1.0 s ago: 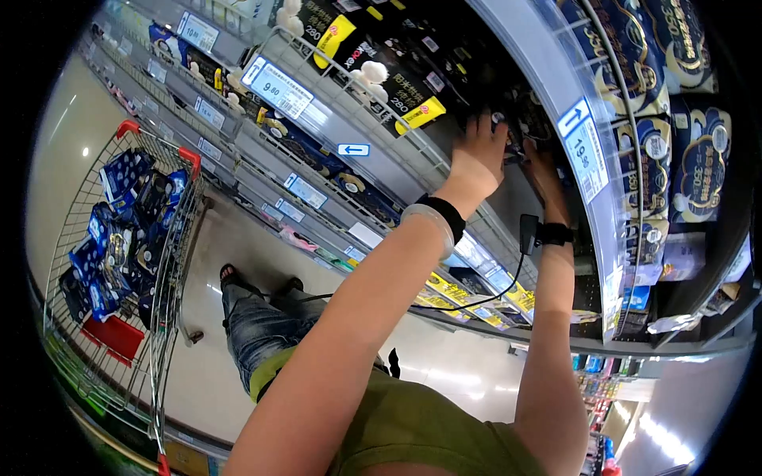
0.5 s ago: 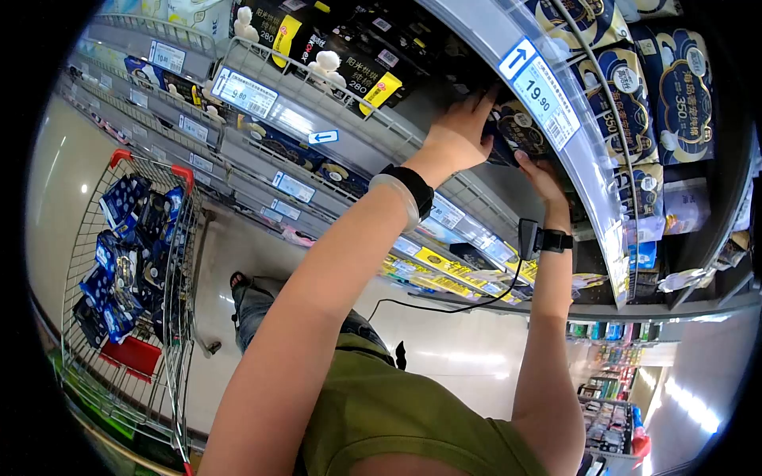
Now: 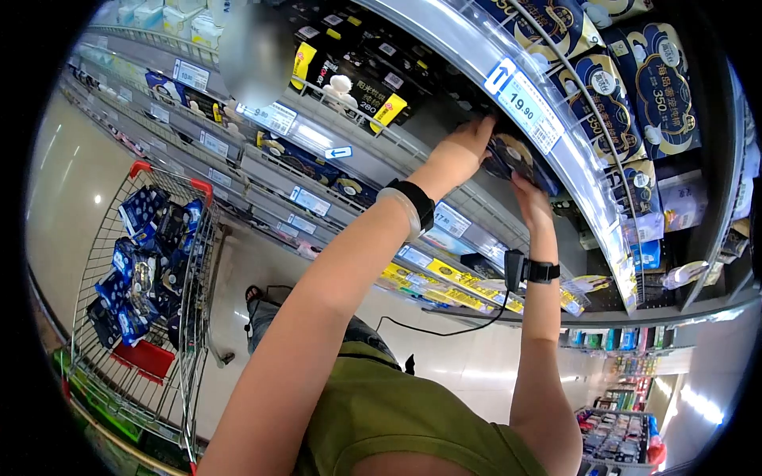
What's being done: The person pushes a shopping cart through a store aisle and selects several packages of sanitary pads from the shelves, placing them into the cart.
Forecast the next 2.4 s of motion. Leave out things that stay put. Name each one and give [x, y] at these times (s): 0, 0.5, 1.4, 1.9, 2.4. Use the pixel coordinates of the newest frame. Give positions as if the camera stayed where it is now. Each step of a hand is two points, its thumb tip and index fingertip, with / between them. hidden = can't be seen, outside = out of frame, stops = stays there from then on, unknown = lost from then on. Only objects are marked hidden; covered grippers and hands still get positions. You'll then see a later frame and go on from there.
bunch of dark blue sanitary pad packs: [516, 159] [440, 225] [139, 295] stops
left hand: [484, 151]/[491, 116] [418, 245]/[411, 222] [131, 299]/[129, 300] [144, 335]/[144, 341] [175, 282]/[169, 272]
right hand: [514, 169]/[520, 154] [484, 215]/[476, 176] [149, 298]/[153, 273] [163, 327]/[164, 317] [269, 226]/[266, 225]

